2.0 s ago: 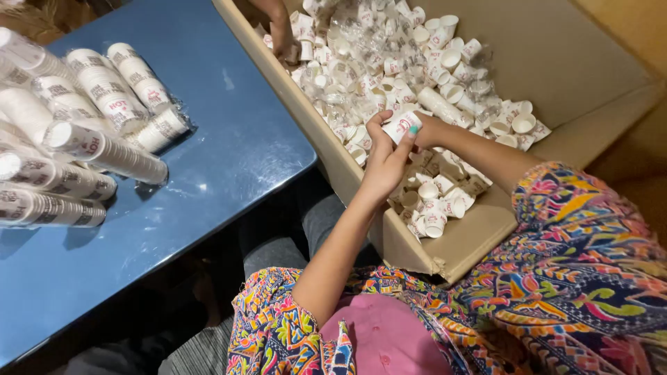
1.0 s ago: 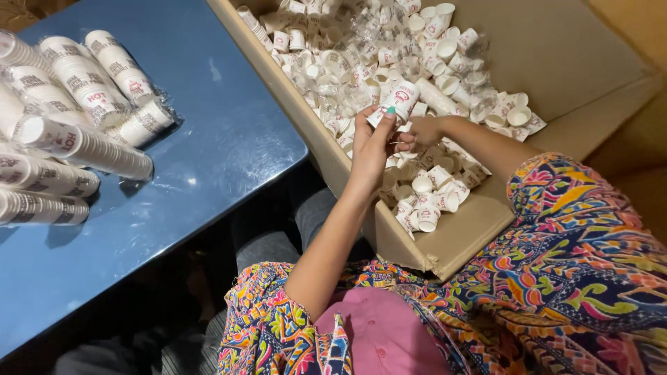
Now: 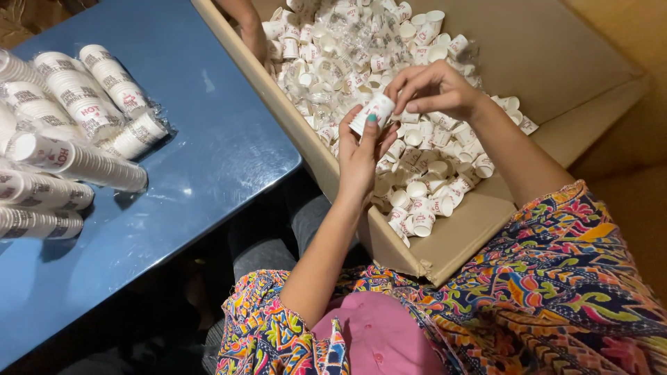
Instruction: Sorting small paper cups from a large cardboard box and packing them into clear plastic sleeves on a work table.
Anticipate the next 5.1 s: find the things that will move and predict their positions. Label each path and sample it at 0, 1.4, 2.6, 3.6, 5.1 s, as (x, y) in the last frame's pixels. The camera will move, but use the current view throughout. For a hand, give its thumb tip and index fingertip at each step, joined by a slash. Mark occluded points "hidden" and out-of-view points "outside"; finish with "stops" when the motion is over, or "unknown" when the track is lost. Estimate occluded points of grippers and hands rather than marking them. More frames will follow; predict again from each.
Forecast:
stack of white paper cups: (373, 115) (389, 129) (391, 128) (379, 128) (375, 120)
left hand: (369, 119)/(362, 109) (391, 125)/(381, 115) (391, 126)/(382, 117) (375, 127)/(369, 119) (372, 124)/(362, 122)
right hand: (412, 106)/(405, 106) (386, 152)/(380, 142) (413, 107)/(418, 100) (384, 115)/(381, 107) (398, 106)/(390, 104)

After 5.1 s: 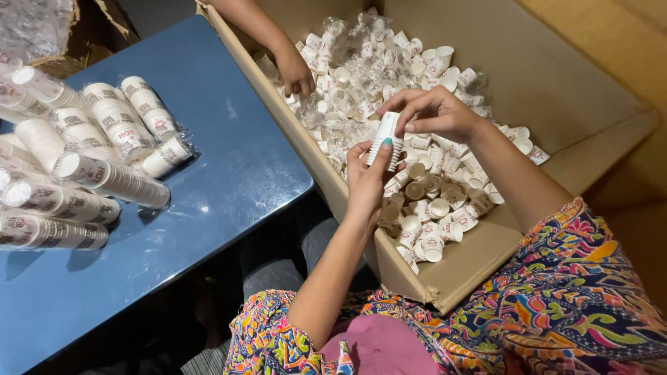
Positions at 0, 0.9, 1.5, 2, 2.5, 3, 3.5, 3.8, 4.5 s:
stack of white paper cups: (387, 141) (387, 143) (392, 143) (392, 147) (391, 148) (389, 155) (393, 156) (394, 155) (396, 161)
small white paper cup: hidden hidden (409, 83) (399, 99) (394, 121) hidden hidden hidden hidden
left hand: (384, 144)/(374, 143) (386, 143)/(387, 134) (392, 147)/(389, 133) (394, 149)/(389, 128) (376, 139)/(374, 127) (384, 140)/(392, 133) (390, 144)/(396, 139) (392, 142)/(399, 136) (392, 150)/(393, 143)
right hand: (409, 128)/(402, 126) (381, 136)/(378, 136) (419, 106)/(406, 78) (409, 103)/(389, 68) (405, 126)/(412, 112) (376, 153)/(368, 151) (380, 182)/(373, 178) (389, 189)/(381, 184) (402, 139)/(386, 135)

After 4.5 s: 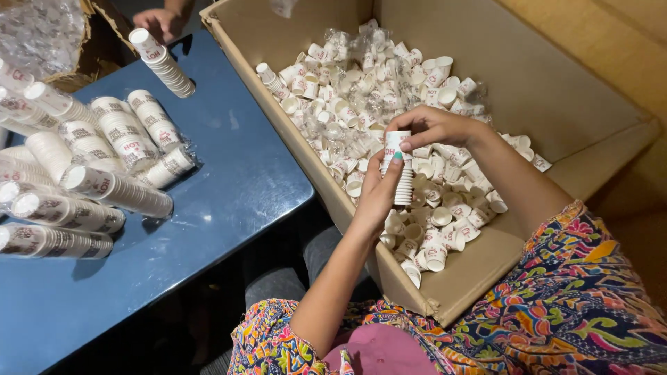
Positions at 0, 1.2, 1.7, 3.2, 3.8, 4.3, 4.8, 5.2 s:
small white paper cup: hidden hidden hidden hidden (404, 94) (384, 134) hidden hidden
left hand: (395, 157)/(396, 150) (400, 162)/(410, 160) (395, 157)/(407, 156) (395, 155)/(400, 142) (393, 158)/(398, 144) (381, 153)/(376, 135) (386, 152)/(385, 135) (394, 156)/(392, 136)
right hand: (405, 146)/(389, 142) (398, 142)/(401, 138) (438, 154)/(426, 132) (385, 151)/(383, 144) (410, 94)/(387, 101) (401, 122)/(384, 119) (417, 168)/(419, 166) (396, 132)/(407, 124)

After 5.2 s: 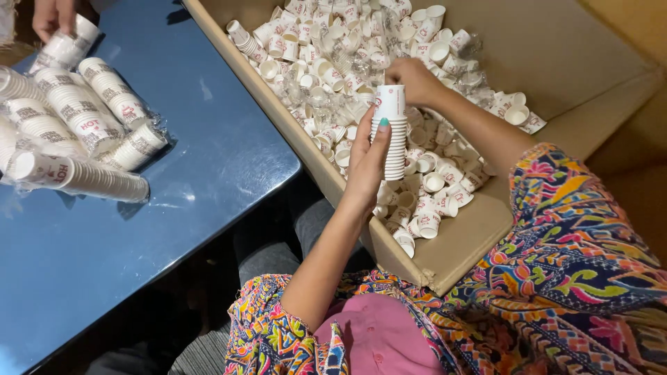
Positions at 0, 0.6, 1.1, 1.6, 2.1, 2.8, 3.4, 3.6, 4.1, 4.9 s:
small white paper cup: hidden hidden hidden (391, 79) (391, 94) hidden hidden hidden hidden hidden
small white paper cup: hidden hidden hidden hidden hidden (393, 75) (388, 90) hidden hidden hidden
right hand: (386, 98)/(398, 89) (415, 44)/(399, 62) (385, 129)/(386, 116) (403, 82)/(416, 78) (397, 87)/(392, 78) (398, 69)/(406, 59) (419, 43)/(404, 51) (406, 115)/(397, 110) (388, 98)/(390, 87) (408, 36)/(398, 31)

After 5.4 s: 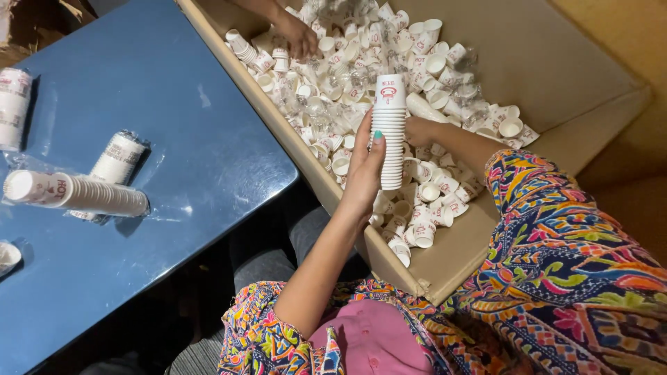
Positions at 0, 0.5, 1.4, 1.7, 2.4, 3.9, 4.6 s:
stack of white paper cups: (390, 131) (389, 129) (394, 122) (394, 125) (409, 129) (204, 139) (204, 139)
clear plastic sleeve: hidden hidden hidden hidden hidden (361, 116) (299, 197)
small white paper cup: hidden (409, 33) (395, 80) hidden hidden hidden hidden
left hand: (381, 135)/(375, 109) (380, 132)/(375, 106) (389, 130)/(378, 97) (389, 134)/(378, 100) (403, 140)/(396, 107) (293, 170)/(262, 153) (233, 174)/(236, 164)
right hand: (412, 139)/(394, 125) (413, 46)/(406, 35) (381, 139)/(375, 121) (382, 120)/(380, 108) (420, 80)/(404, 77) (371, 103)/(368, 57) (276, 149)/(260, 158)

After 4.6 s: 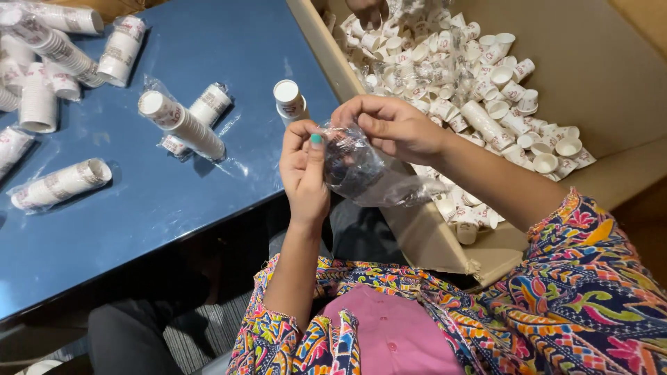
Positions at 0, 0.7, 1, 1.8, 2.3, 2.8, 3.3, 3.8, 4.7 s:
stack of white paper cups: (292, 106) (292, 106) (292, 106) (282, 126) (275, 161) (322, 153) (287, 116) (275, 124) (235, 150)
clear plastic sleeve: (370, 172) (331, 86) (310, 65) (279, 140) (272, 176) (329, 165) (293, 123) (282, 133) (250, 155)
left hand: (316, 138)/(320, 130) (260, 73)/(265, 84) (263, 82)/(270, 90) (297, 124)/(291, 123) (297, 115)/(296, 120) (313, 132)/(299, 114) (315, 129)/(297, 137) (275, 140)/(257, 130) (268, 118)/(256, 104)
right hand: (365, 121)/(344, 129) (291, 57)/(295, 66) (303, 60)/(293, 62) (299, 97)/(302, 107) (294, 93)/(289, 108) (312, 82)/(306, 93) (318, 80)/(302, 86) (296, 118)/(300, 87) (282, 140)/(287, 133)

